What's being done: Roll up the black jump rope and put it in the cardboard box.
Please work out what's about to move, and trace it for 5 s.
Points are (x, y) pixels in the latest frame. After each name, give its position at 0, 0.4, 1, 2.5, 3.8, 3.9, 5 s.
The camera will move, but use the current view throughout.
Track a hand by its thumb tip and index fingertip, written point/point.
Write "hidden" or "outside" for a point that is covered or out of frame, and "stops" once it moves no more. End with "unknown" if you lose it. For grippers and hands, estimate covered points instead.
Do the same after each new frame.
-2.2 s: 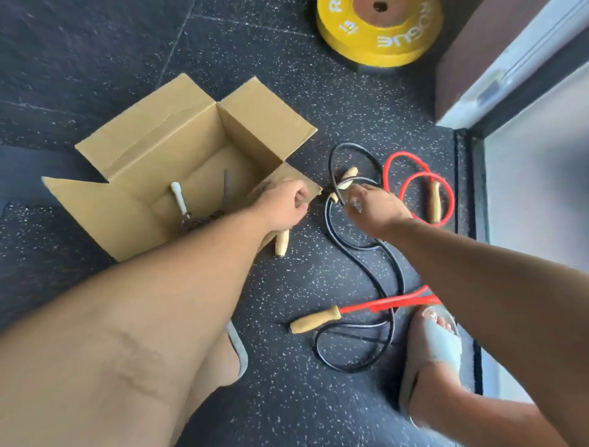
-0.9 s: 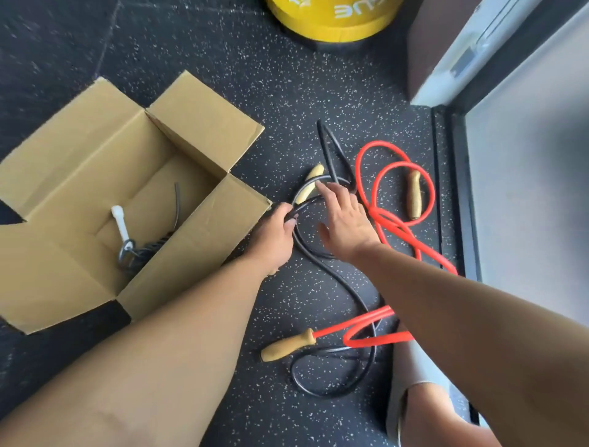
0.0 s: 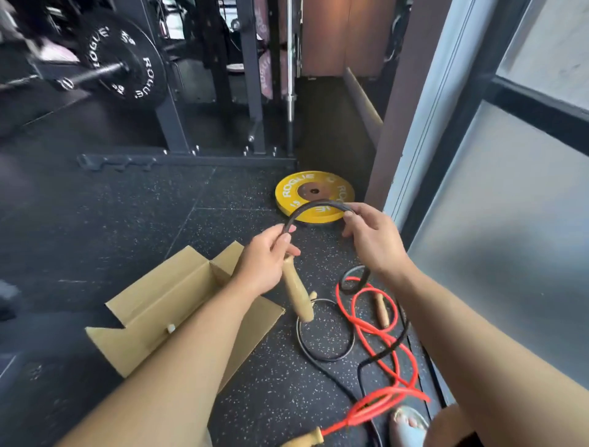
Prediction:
black jump rope with wooden handles: (359, 281) (325, 264) (345, 270) (369, 317) (350, 302) (351, 308) (349, 310)
left hand: (284, 230)/(296, 227) (248, 193)/(264, 189) (237, 193)/(251, 182) (309, 255)/(310, 233) (324, 257)/(330, 266) (333, 263)/(333, 273) (328, 259)/(331, 259)
right hand: (350, 216)/(340, 219) (330, 223)/(329, 231) (343, 211)/(350, 222) (327, 233)/(314, 237) (330, 252)/(336, 246) (328, 262)/(339, 251) (327, 249)/(334, 265)

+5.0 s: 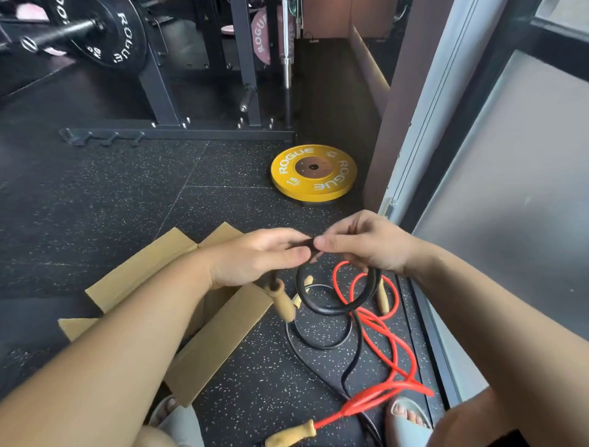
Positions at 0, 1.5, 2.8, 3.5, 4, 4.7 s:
black jump rope with wooden handles: (341, 311) (323, 294) (307, 253) (325, 282) (322, 284) (303, 223)
left hand: (313, 255)/(319, 252) (295, 241)/(292, 250) (253, 186)/(273, 211) (273, 212)/(301, 227) (290, 201)/(309, 229) (242, 153)/(249, 177)
right hand: (312, 242)/(322, 260) (315, 200)/(328, 238) (336, 183)/(319, 202) (329, 199)/(315, 194) (326, 194)/(316, 183) (308, 238)/(300, 248)

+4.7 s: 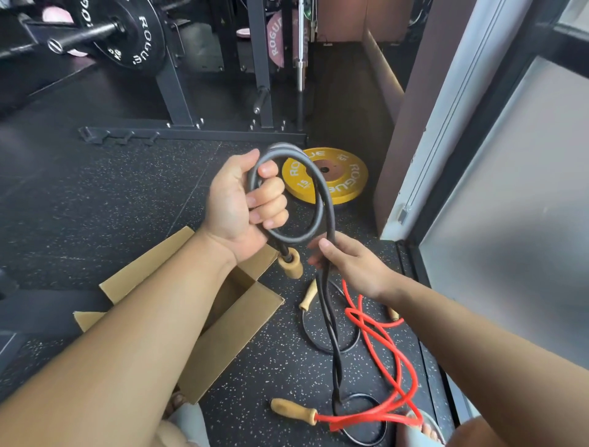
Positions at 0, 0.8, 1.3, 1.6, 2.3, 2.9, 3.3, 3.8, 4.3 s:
black jump rope with wooden handles: (318, 226) (315, 276) (304, 289) (300, 307) (297, 330) (296, 329) (297, 337) (303, 332) (295, 330)
red jump rope with wooden handles: (383, 343) (383, 343) (383, 343) (383, 343) (369, 348) (370, 356) (370, 356) (375, 354) (389, 350)
left hand: (261, 155)/(267, 179) (331, 235)/(322, 231) (321, 247)/(313, 247) (322, 256)/(312, 258) (334, 295)/(325, 292) (331, 288)/(323, 285) (335, 301)/(326, 300) (336, 289)/(329, 287) (303, 278)/(293, 279)
right hand: (321, 241)/(313, 250) (301, 244)/(285, 240) (322, 353)/(324, 347) (337, 387)/(332, 387) outside/(321, 437) outside outside/(330, 436) (336, 423)/(331, 405) (399, 347)/(403, 338)

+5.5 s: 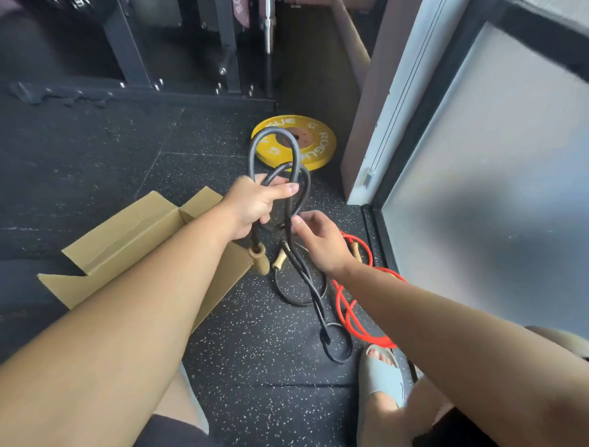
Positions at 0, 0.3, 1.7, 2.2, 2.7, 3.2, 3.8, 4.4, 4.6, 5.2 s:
black jump rope with wooden handles: (289, 235) (306, 221) (311, 242) (300, 204) (295, 196) (272, 144) (248, 238) (307, 248) (297, 232) (277, 212)
left hand: (295, 186)/(290, 186) (292, 151)/(295, 176) (291, 156)/(298, 188) (256, 124)/(270, 142) (263, 129)/(275, 141) (282, 146)/(284, 163) (289, 184)/(280, 205) (295, 176)/(296, 209) (292, 167)/(294, 200) (267, 159)/(273, 170)
right hand: (294, 219)/(298, 223) (321, 190)/(314, 193) (295, 163)/(286, 164) (320, 156)/(313, 167) (324, 153)/(319, 161) (297, 223)/(286, 180) (264, 239)/(267, 239) (285, 195)/(285, 199) (291, 183)/(285, 169) (295, 198)/(299, 192)

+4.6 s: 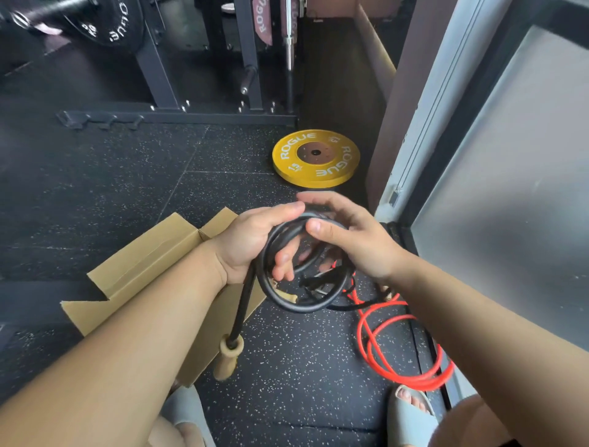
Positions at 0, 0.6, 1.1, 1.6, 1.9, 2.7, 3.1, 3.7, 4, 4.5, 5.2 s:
black jump rope with wooden handles: (313, 281) (291, 253) (293, 244) (302, 256) (303, 262) (303, 270) (300, 268) (300, 256) (289, 232) (304, 328) (278, 280)
left hand: (307, 207)/(309, 245) (280, 195)/(286, 207) (263, 171)/(275, 190) (264, 178)/(268, 194) (276, 198)/(291, 212) (278, 173)/(305, 210) (288, 182)/(295, 210) (275, 162)/(283, 188) (243, 157)/(261, 169) (291, 193)/(288, 222) (313, 252)/(312, 273)
right hand: (306, 226)/(299, 206) (312, 236)/(316, 229) (331, 214)/(332, 218) (332, 218)/(310, 203) (324, 208)/(317, 201) (319, 209)/(311, 192) (323, 206)/(321, 184) (325, 210)/(310, 203) (320, 225)/(309, 209) (293, 273)/(263, 260) (266, 299)/(300, 250)

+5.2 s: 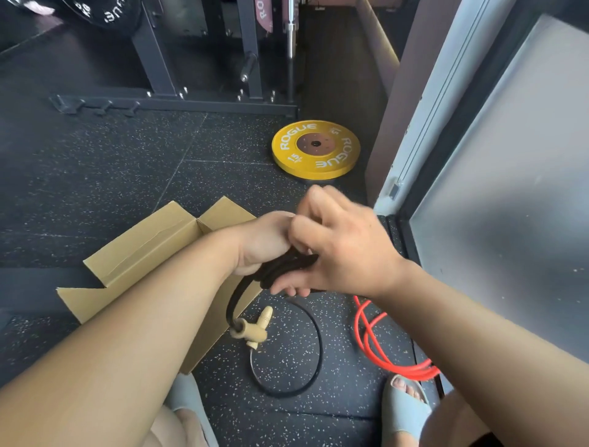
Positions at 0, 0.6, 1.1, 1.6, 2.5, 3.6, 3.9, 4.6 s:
black jump rope with wooden handles: (281, 267) (303, 292) (300, 261) (299, 234) (326, 209) (318, 230) (319, 244) (284, 283)
left hand: (317, 240)/(316, 260) (316, 213)/(317, 241) (287, 183)/(301, 202) (264, 159)/(275, 176) (247, 201)/(244, 220) (102, 200)/(104, 220) (181, 204)/(174, 224) (269, 213)/(269, 233)
right hand: (269, 285)/(304, 237) (323, 237)/(321, 216) (345, 213)/(327, 195) (374, 234)/(354, 228) (367, 211)/(354, 204) (447, 261)/(440, 262) (428, 280)/(426, 277) (297, 236)/(292, 197)

